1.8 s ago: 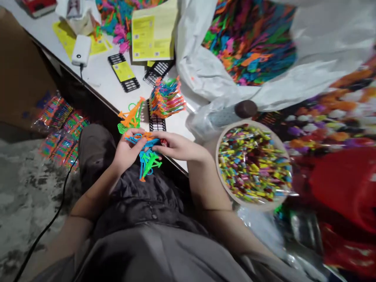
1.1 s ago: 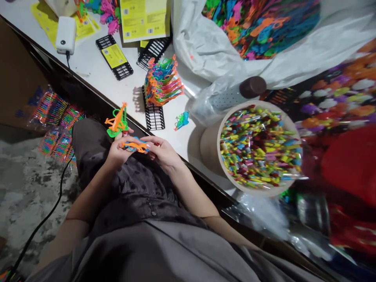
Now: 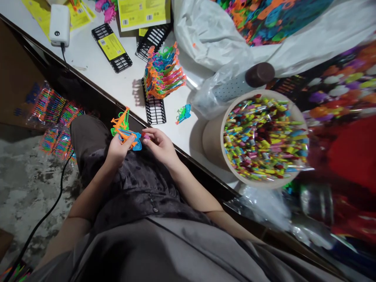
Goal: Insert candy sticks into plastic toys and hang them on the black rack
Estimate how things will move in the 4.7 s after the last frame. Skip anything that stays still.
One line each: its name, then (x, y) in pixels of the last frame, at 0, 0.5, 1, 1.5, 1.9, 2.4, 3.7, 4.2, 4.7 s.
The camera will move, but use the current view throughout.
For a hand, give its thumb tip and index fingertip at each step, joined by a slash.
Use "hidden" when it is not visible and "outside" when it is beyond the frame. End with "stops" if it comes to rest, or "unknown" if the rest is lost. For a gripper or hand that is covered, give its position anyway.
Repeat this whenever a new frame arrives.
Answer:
orange and blue plastic toy: (130, 139) (131, 140) (172, 119) (179, 93) (173, 93) (165, 93) hidden hidden hidden
orange and green plastic toy: (121, 123) (120, 124) (128, 125) (134, 154) (132, 137) (140, 100) (144, 91) hidden hidden
black rack with colorful toys: (162, 80) (162, 80) (162, 80) (162, 80) (162, 80) (161, 75) (156, 79) (150, 79) (153, 78)
left hand: (135, 136)/(131, 133) (136, 135)/(131, 134) (126, 143)/(133, 131) (125, 157)/(126, 144) (123, 141)/(125, 139) (145, 108)/(138, 104) (148, 98)/(146, 98) (147, 97)/(145, 88) (148, 93)/(145, 93)
right hand: (143, 141)/(140, 131) (141, 143)/(138, 137) (163, 125)/(166, 125) (168, 97)/(169, 97) (166, 99)/(168, 96) (163, 98)/(166, 97) (162, 97)/(165, 97) (158, 95)/(160, 92) (162, 93)/(163, 86)

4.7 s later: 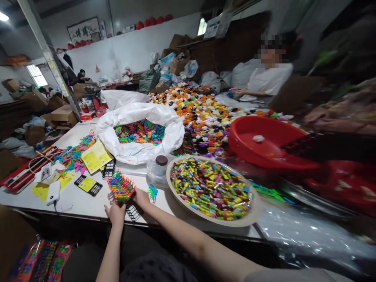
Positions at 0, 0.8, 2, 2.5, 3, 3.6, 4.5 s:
black rack with colorful toys: (123, 191) (134, 193) (132, 199) (121, 199) (121, 196) (126, 196) (126, 196)
left hand: (123, 203)/(122, 203) (137, 210)/(135, 211) (131, 222)/(127, 217) (121, 211)/(119, 210) (122, 209)/(117, 211) (85, 241)/(85, 240) (90, 241)/(90, 239)
right hand: (132, 197)/(131, 192) (138, 211)/(137, 209) (148, 208)/(144, 208) (134, 209)/(135, 207) (138, 202)/(135, 200) (196, 205)/(195, 187) (198, 184)/(199, 177)

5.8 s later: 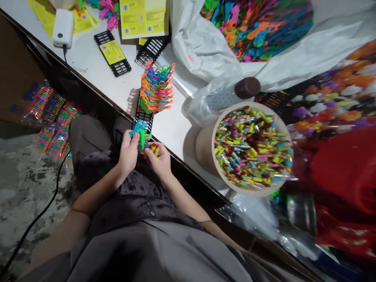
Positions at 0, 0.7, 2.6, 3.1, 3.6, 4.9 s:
green and blue plastic toy: (141, 133) (123, 138) hidden hidden (88, 112) (133, 148)
bunch of pink, orange and blue plastic toys: hidden hidden hidden (234, 4) outside (169, 123)
handful of wrapped candy sticks: (153, 150) (142, 144) hidden hidden (326, 2) (153, 147)
left hand: (139, 133)/(138, 136) (126, 137)/(126, 135) unknown
right hand: (146, 149)/(148, 146) (134, 145)/(137, 143) outside/(239, 6) (230, 11)/(245, 8) (282, 28)/(314, 35) (141, 154)/(144, 146)

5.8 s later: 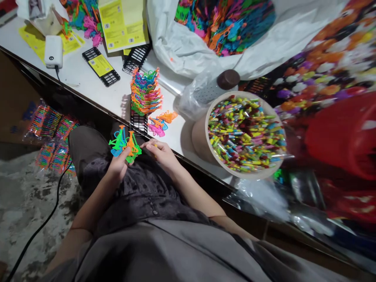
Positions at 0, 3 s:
green and blue plastic toy: (119, 141) (111, 169)
right hand: (145, 145)/(141, 149) (142, 153)/(137, 143)

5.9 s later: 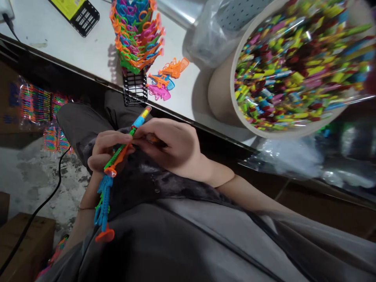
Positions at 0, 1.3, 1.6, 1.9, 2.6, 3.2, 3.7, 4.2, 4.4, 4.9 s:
green and blue plastic toy: (104, 205) hidden (109, 115) (109, 111) (96, 115) (105, 106) (87, 93) (98, 90) (112, 90) (116, 78)
orange and green plastic toy: (120, 154) (122, 128) (128, 124) (126, 122) (122, 115) (176, 38) (222, 31) (315, 15) (170, 68) (156, 69)
handful of wrapped candy sticks: (154, 140) (148, 132) (146, 126) (144, 131) hidden hidden hidden hidden hidden hidden
right hand: (139, 143)/(135, 140) (134, 136)/(141, 135) (132, 131)/(140, 129) (131, 124)/(137, 127) (132, 123)/(132, 123) (177, 61)/(176, 64) unknown

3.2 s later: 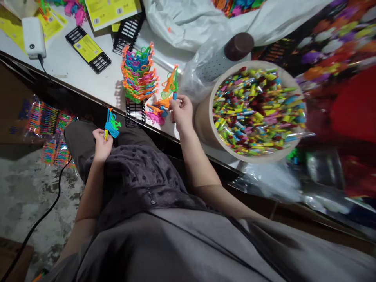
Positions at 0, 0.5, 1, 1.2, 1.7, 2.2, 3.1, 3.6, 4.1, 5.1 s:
green and blue plastic toy: (112, 125) (100, 114) (109, 113) (120, 113) (123, 104) (126, 102) hidden hidden hidden hidden
black rack with colorful toys: (139, 81) (139, 81) (139, 81) (139, 81) (139, 81) (140, 77) (133, 88) (133, 89) (133, 89) (138, 75)
orange and green plastic toy: (171, 83) (202, 84) (255, 85) (167, 102) (156, 100) (154, 102) hidden hidden hidden hidden
left hand: (112, 135)/(103, 132) (106, 128)/(105, 129) (116, 130)/(107, 130) (122, 127)/(113, 125) (127, 105)/(122, 106) (128, 106)/(123, 106) (123, 106)/(122, 106) (122, 107)/(123, 104) (126, 106)/(124, 106) (127, 104)/(121, 100)

